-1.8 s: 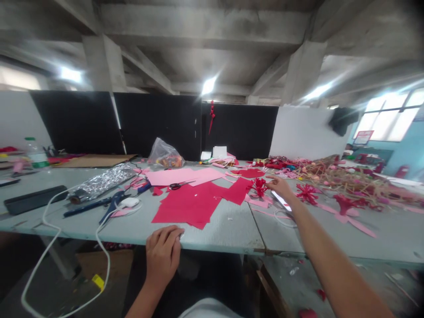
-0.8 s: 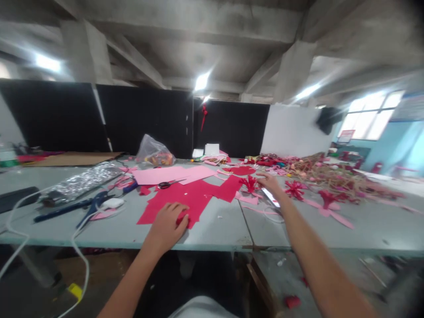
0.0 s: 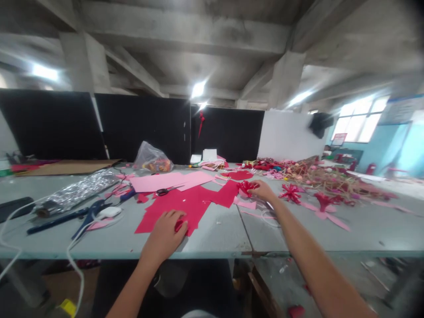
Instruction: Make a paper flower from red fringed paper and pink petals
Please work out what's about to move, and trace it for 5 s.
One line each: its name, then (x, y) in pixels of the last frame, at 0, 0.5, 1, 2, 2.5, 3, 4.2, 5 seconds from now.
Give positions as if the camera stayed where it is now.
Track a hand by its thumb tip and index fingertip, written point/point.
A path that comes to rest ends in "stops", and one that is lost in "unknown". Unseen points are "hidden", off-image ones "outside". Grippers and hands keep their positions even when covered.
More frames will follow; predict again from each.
red fringed paper flower with pink petals: (246, 191) (246, 191) (246, 191) (244, 192) (244, 193) (248, 193) (250, 193) (240, 198)
right hand: (249, 190)/(249, 185) (252, 193)/(255, 196) (254, 201)/(255, 200) (248, 191)/(246, 180) (247, 198)/(244, 181) (249, 199)/(243, 184) (250, 198)/(245, 179) unknown

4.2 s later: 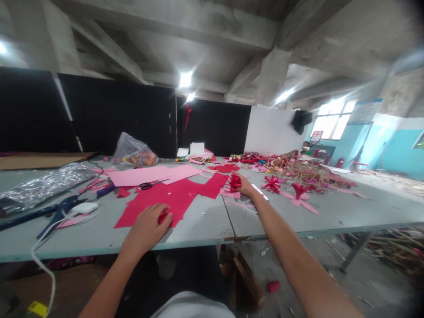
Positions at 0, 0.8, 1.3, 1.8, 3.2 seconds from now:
red fringed paper flower with pink petals: (235, 185) (224, 189) (210, 195) (199, 222) (201, 245)
pink paper scrap: hidden hidden (191, 229) hidden (179, 220)
left hand: (170, 214)/(170, 211) (170, 212)/(171, 209) (187, 221)/(190, 215) (176, 226)/(169, 215) (173, 269)/(177, 287)

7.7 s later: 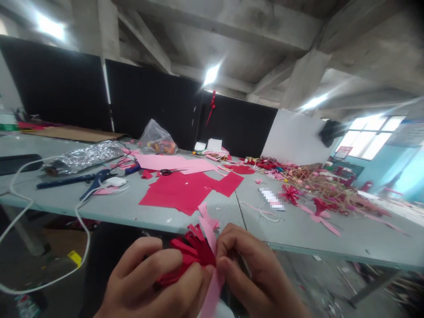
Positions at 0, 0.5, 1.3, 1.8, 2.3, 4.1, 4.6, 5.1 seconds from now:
red fringed paper flower with pink petals: (197, 261) (200, 258) (202, 259) (201, 263) (202, 259) (209, 277) (209, 277) (209, 271)
right hand: (218, 261)/(222, 272) (219, 255)/(219, 271) (220, 280)/(215, 283) (231, 257)/(224, 264) (218, 270)/(206, 262) (215, 294)/(212, 284) (215, 286)/(207, 283) (206, 270)/(210, 244)

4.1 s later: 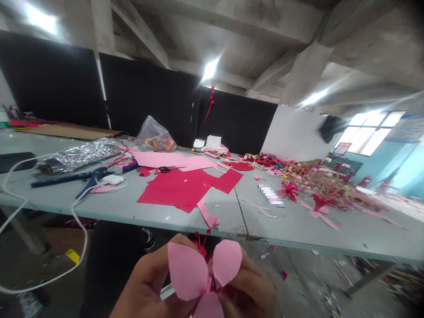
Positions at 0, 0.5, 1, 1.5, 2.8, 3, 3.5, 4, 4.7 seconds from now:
red fringed paper flower with pink petals: (207, 276) (207, 276) (207, 269) (208, 272) (195, 283) (195, 283) (195, 285) (197, 280) (199, 282)
left hand: (212, 282)/(200, 288) (205, 278)/(199, 272) (198, 274)/(199, 265) (198, 274)/(203, 274) (202, 290)/(205, 285) (202, 297)/(206, 278) (203, 287)/(203, 290) unknown
right hand: (213, 293)/(210, 283) (213, 285)/(205, 283) (205, 268)/(208, 242) (217, 265)/(215, 241) (220, 291)/(218, 312) (226, 293)/outside (222, 288)/(213, 299) (222, 292)/(208, 303) (217, 297)/(214, 298)

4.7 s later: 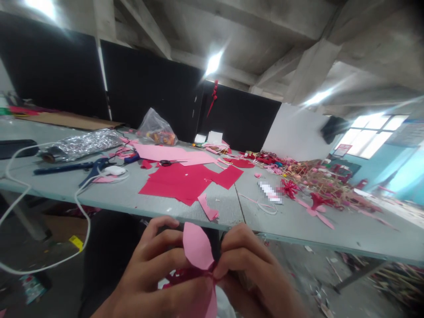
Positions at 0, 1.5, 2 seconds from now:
left hand: (199, 271)/(208, 287) (196, 269)/(206, 269) (196, 265)/(187, 281)
right hand: (219, 281)/(217, 281) (215, 273)/(220, 269) (215, 277)/(220, 262)

